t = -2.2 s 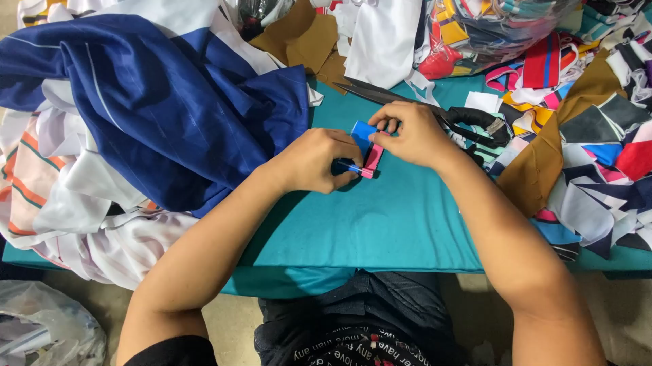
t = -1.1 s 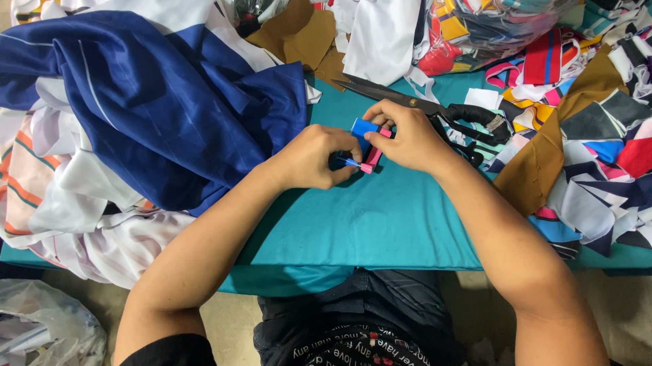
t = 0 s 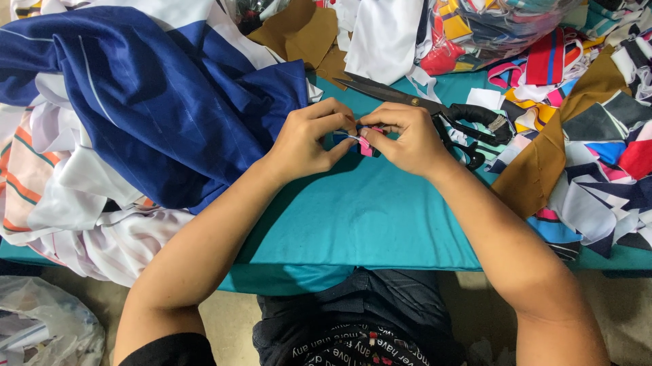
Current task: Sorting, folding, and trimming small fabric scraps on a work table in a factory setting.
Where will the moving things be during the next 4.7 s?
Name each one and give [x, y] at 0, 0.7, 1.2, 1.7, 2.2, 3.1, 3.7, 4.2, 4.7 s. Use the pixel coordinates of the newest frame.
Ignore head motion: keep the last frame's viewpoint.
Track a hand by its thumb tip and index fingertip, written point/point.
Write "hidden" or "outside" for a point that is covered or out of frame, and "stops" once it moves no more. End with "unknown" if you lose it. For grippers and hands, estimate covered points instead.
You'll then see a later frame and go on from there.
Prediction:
left hand: [354, 139]/[355, 132] [355, 139]/[358, 128] [354, 125]/[356, 128] [348, 126]/[354, 127] [346, 123]/[354, 124] [358, 133]/[363, 122] [348, 125]/[352, 110] [350, 124]/[350, 120] [352, 120]/[349, 102]
right hand: [365, 127]/[357, 122] [373, 131]/[360, 115] [372, 130]/[364, 128] [370, 125]/[368, 124] [373, 132]/[364, 129] [363, 121]/[355, 110] [363, 118]/[352, 107] [363, 118]/[355, 119] [364, 116]/[359, 112]

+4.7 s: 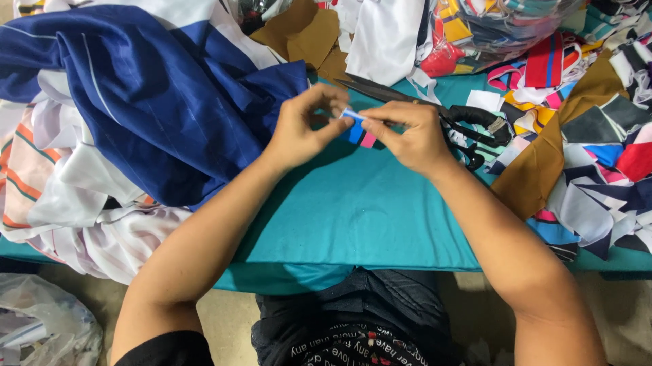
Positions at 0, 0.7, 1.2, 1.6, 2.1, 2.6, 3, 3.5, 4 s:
blue and pink striped fabric piece: [360, 130] [350, 121] [353, 126] [363, 108] [366, 111] [358, 118] [348, 121] [348, 126] [354, 131]
left hand: [352, 120]/[350, 102] [353, 128]/[353, 119] [352, 134]/[353, 126] [345, 122]/[344, 111] [344, 120]/[342, 102] [355, 131]/[351, 87] [344, 123]/[346, 120] [354, 126]/[354, 124] [357, 135]/[358, 130]
right hand: [364, 116]/[359, 111] [363, 122]/[360, 114] [361, 133]/[362, 126] [371, 113]/[375, 105] [372, 113]/[375, 107] [364, 121]/[367, 110] [351, 132]/[356, 119] [355, 132]/[352, 124] [353, 133]/[359, 125]

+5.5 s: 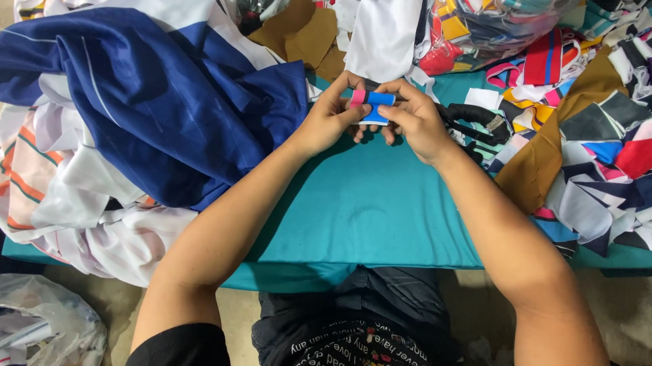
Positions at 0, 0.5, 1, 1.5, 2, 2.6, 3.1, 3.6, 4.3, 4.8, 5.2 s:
large black tailor scissors: [443, 112] [443, 112] [443, 112] [443, 112] [443, 112] [443, 112] [443, 112] [454, 115] [425, 131] [414, 142] [414, 142]
left hand: [370, 107]/[372, 96] [367, 106]/[365, 98] [367, 103]/[368, 88] [372, 105]/[380, 90] [371, 115]/[378, 108] [374, 119]/[379, 118] [380, 133]/[385, 126] [380, 135]/[386, 130] [384, 125]/[391, 117] [386, 128]/[395, 123] [466, 123]/[492, 96]
right hand: [380, 107]/[375, 93] [382, 105]/[369, 93] [381, 103]/[370, 95] [383, 108]/[382, 95] outside/[646, 34] [545, 47]/[525, 59] [463, 144]/[478, 122] [456, 141]/[470, 129] [437, 171]/[460, 166] [507, 194]/[507, 159] [503, 159]/[510, 155]

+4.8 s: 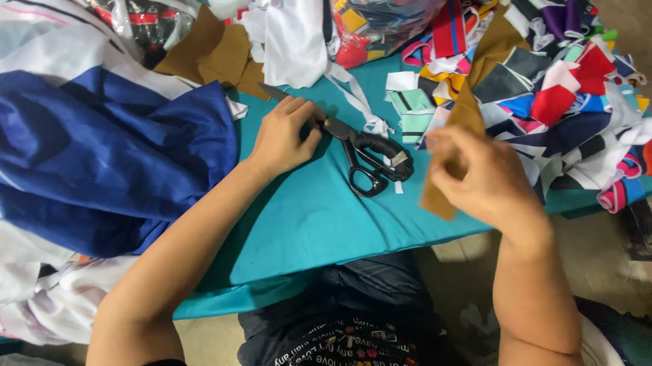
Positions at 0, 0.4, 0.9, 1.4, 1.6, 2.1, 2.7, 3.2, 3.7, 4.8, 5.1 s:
large black tailor scissors: [346, 134] [346, 134] [346, 134] [346, 134] [345, 132] [388, 82] [361, 87] stops
mint green and white fabric strip with black stripe: [414, 113] [414, 113] [386, 94] [261, 120] [260, 125] [253, 129] [268, 135] [309, 109] [292, 155] [301, 129] [317, 123]
left hand: [313, 129]/[320, 122] [393, 106]/[409, 75] [361, 79]/[360, 75] [259, 111]/[257, 131] [265, 114]/[261, 137] [256, 110]/[263, 142] [284, 135]/[289, 136] [273, 127]/[279, 124] [302, 154]/[301, 121] [278, 131]/[282, 129] [277, 126]/[277, 135]
right hand: [437, 169]/[430, 134] [429, 135]/[433, 130] [427, 136]/[434, 132] [360, 144]/[369, 122] [342, 147]/[344, 117] [402, 90]/[392, 70] [296, 145]/[278, 108] [338, 81]/[318, 85] [293, 131]/[292, 131] [329, 99]/[316, 100] [351, 81]/[347, 87]

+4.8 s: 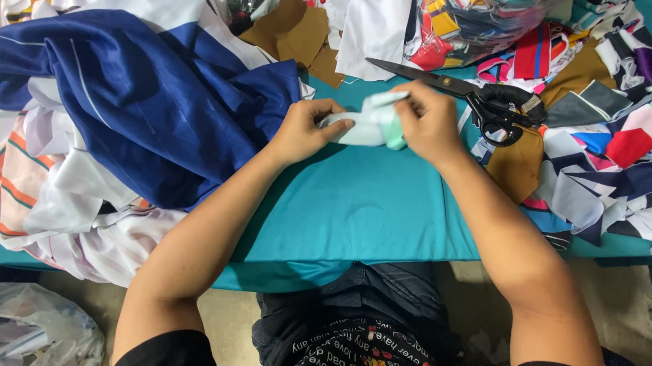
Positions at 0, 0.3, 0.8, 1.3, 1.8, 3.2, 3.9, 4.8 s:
mint green and white fabric strip with black stripe: [377, 122] [394, 118] [378, 129] [371, 135] [378, 141] [374, 135] [375, 138] [371, 143]
left hand: [346, 120]/[349, 119] [347, 115]/[343, 123] [348, 121]/[353, 119] [354, 130]/[361, 123] [366, 145]/[368, 139] [353, 123]/[358, 118] [355, 128]/[360, 124] [353, 121]/[358, 116]
right hand: [402, 98]/[389, 96] [429, 85]/[422, 89] [376, 132]/[371, 138] [365, 118]/[370, 123] [368, 113]/[390, 142] [369, 126]/[364, 128] [374, 119]/[364, 116] [360, 124]/[355, 122]

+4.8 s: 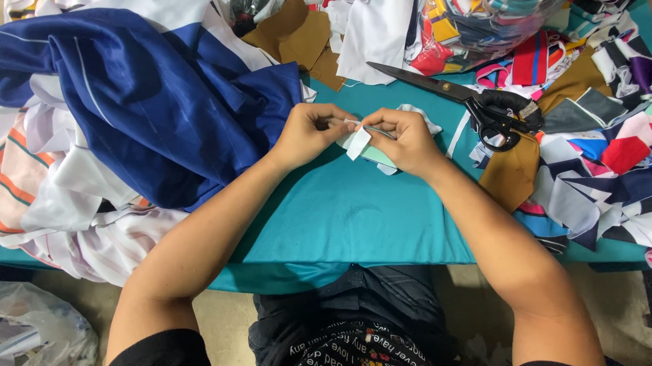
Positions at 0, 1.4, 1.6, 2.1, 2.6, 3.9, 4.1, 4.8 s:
mint green and white fabric strip with black stripe: [373, 146] [370, 144] [371, 144] [373, 142] [375, 139] [330, 102] [332, 92] [340, 80]
left hand: [355, 125]/[360, 120] [352, 123]/[358, 120] [351, 123]/[357, 120] [347, 122]/[357, 118] [350, 124]/[359, 121] [243, 49]/[252, 45] [240, 47]/[250, 43] [245, 51]/[254, 49]
right hand: [362, 128]/[357, 126] [364, 130]/[360, 114] [364, 129]/[360, 108] [363, 135]/[361, 127] [364, 130]/[362, 114] [388, 141]/[406, 150] [403, 123]/[442, 122] [416, 100]/[428, 87]

